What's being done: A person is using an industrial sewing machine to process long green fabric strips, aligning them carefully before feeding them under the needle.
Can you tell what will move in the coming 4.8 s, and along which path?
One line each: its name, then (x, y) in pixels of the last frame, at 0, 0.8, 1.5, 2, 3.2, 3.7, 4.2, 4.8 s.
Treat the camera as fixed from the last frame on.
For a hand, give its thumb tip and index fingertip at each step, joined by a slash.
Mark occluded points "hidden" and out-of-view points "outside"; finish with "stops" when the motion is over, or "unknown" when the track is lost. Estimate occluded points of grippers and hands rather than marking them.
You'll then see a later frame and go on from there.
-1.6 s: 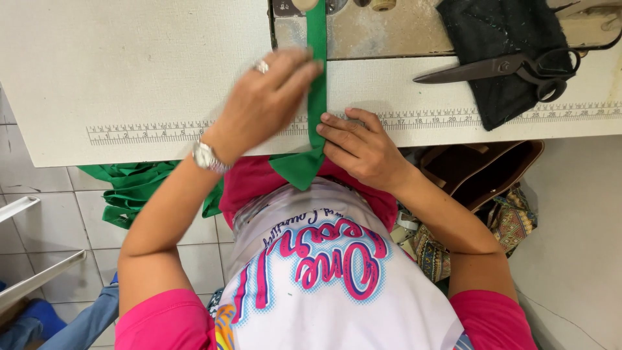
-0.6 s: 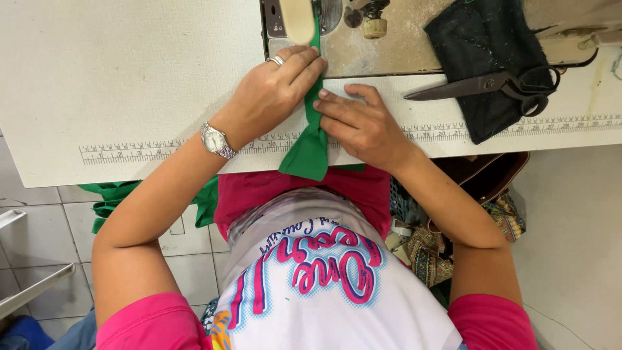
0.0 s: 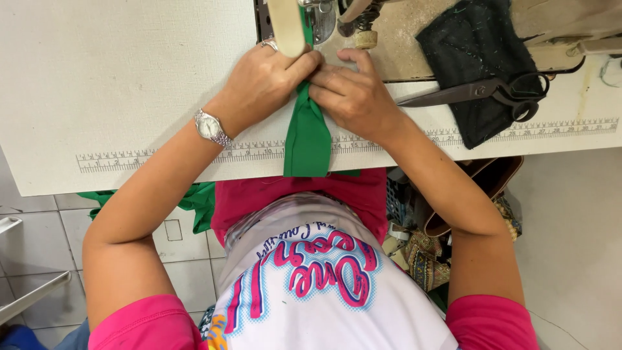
green fabric strip: (307, 122) (318, 115) (302, 145) (310, 119) (309, 119) (302, 120) (306, 110) (303, 120)
left hand: (304, 59)/(314, 58) (319, 107)/(293, 100) (310, 184)/(296, 159) (313, 175)/(312, 167) (294, 81)/(310, 75) (297, 70)/(312, 57) (295, 44)/(313, 28) (304, 143)/(299, 133)
right hand: (313, 84)/(312, 92) (322, 69)/(313, 61) (312, 156)/(305, 151) (313, 164)/(312, 160) (318, 144)/(317, 146) (316, 106)/(311, 109) (312, 70)/(309, 69) (318, 70)/(311, 54)

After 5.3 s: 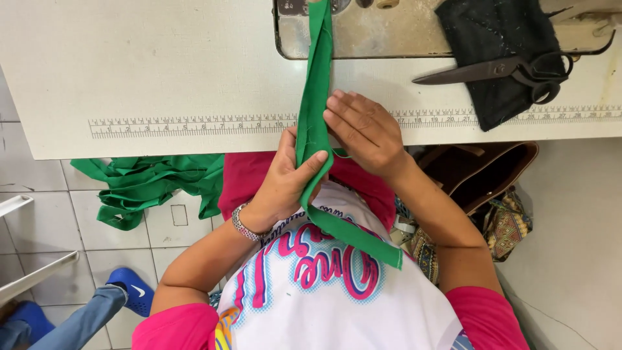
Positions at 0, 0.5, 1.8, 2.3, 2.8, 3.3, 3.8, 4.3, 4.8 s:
green fabric strip: (313, 122) (321, 81) (320, 91) (313, 104) (301, 95) (320, 90) (321, 104) (322, 85) (323, 70)
left hand: (323, 153)/(314, 137) (320, 145)/(318, 142) (312, 46)/(325, 39) (317, 29)/(316, 34) (293, 3)/(299, 5) (320, 98)/(310, 92) (323, 137)/(312, 115) (315, 136)/(316, 129) (332, 152)/(328, 123)
right hand: (325, 121)/(319, 117) (321, 131)/(320, 126) (332, 103)/(331, 111) (335, 61)/(334, 72) (330, 28)/(331, 33) (337, 30)/(330, 16) (335, 113)/(336, 99) (325, 128)/(322, 123) (328, 131)/(329, 132)

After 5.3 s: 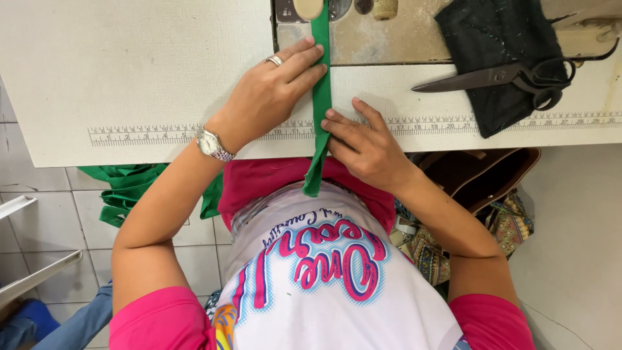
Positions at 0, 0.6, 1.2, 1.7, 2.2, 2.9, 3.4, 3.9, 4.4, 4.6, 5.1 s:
green fabric strip: (322, 97) (318, 96) (313, 65) (315, 74) (321, 62) (317, 59) (318, 52) (318, 54) (320, 73) (319, 70) (319, 59)
left hand: (305, 75)/(322, 67) (317, 66)/(333, 48) (311, 29)/(322, 16) (303, 51)/(324, 43) (303, 89)/(308, 98) (305, 96)/(309, 96) (322, 103)/(331, 97) (319, 109)/(324, 105) (312, 55)/(316, 60) (307, 61)/(312, 62) (311, 51)/(327, 41)
right hand: (327, 138)/(329, 143) (327, 105)/(326, 112) (325, 54)/(321, 57) (330, 50)/(327, 49) (330, 73)/(328, 60) (322, 91)/(322, 86) (323, 119)/(324, 111) (326, 125)/(325, 118) (326, 117)/(329, 119) (327, 115)/(328, 115) (330, 86)/(325, 75)

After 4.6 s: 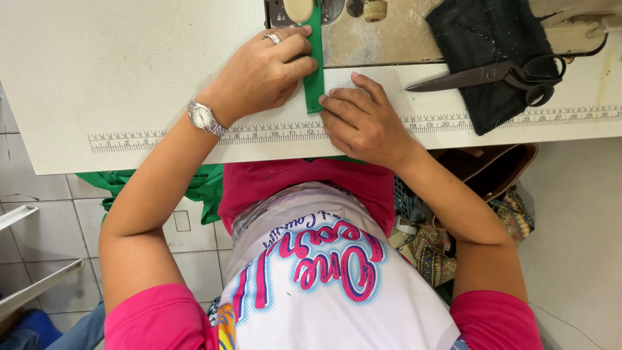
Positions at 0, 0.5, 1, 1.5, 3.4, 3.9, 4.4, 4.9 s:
green fabric strip: (314, 73) (313, 62) (312, 19) (316, 1) outside stops
green fabric strip: hidden hidden hidden hidden (376, 196) (425, 225) (391, 198) (376, 206)
left hand: (301, 65)/(307, 66) (305, 55)/(321, 45) (295, 39)/(307, 36) (297, 40)/(316, 26) (253, 198)/(270, 183) (356, 243)/(357, 229) (386, 244)/(392, 226) (346, 217)/(382, 223)
right hand: (322, 117)/(323, 117) (325, 89)/(319, 78) (335, 61)/(316, 43) (340, 57)/(317, 26) (553, 189)/(561, 173) (621, 241)/(616, 204) (448, 161)/(446, 142) (446, 133)/(435, 123)

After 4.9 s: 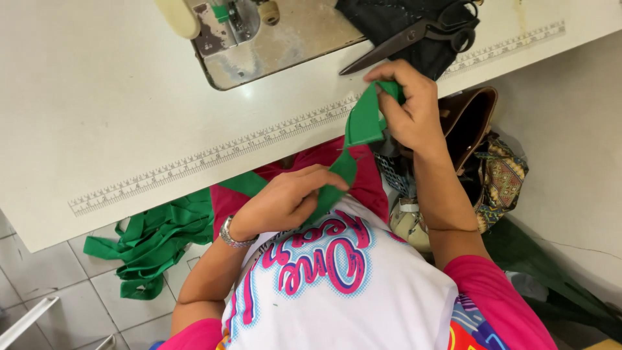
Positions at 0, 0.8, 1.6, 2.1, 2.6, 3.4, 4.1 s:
green fabric strip: (340, 175) (320, 169) (336, 165) (303, 169) (489, 134) (225, 173) (245, 235)
large black tailor's scissors: (416, 34) (409, 44) (408, 126) (407, 10) stops
left hand: (317, 194)/(349, 188) (313, 162)/(326, 142) (331, 166)/(324, 114) (446, 175)/(459, 140) (431, 203)/(449, 140) (134, 181)/(106, 163) outside/(68, 252)
right hand: (382, 88)/(368, 83) (377, 63)/(377, 31) (344, 143)/(355, 129) (416, 18)/(400, 3) (604, 84)/(594, 86) (367, 165)/(363, 155) (388, 128)/(366, 121)

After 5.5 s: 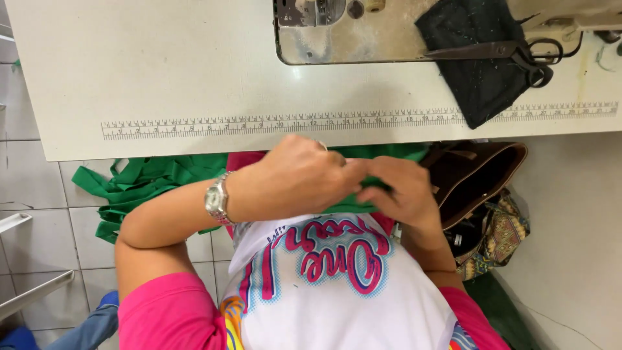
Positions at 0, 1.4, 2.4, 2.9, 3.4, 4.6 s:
green fabric strip: (355, 199) (326, 114) (327, 111) (327, 98) (328, 98) (317, 128)
left hand: (359, 184)/(351, 170) (314, 80)/(299, 87) (312, 122)/(316, 79) (310, 84)/(302, 75) (317, 71)/(311, 72) (328, 100)/(310, 80)
right hand: (356, 196)/(354, 178) (349, 117)/(341, 108) (330, 139)/(342, 136) (358, 120)/(344, 110) (356, 111)/(345, 104) (335, 114)/(326, 100)

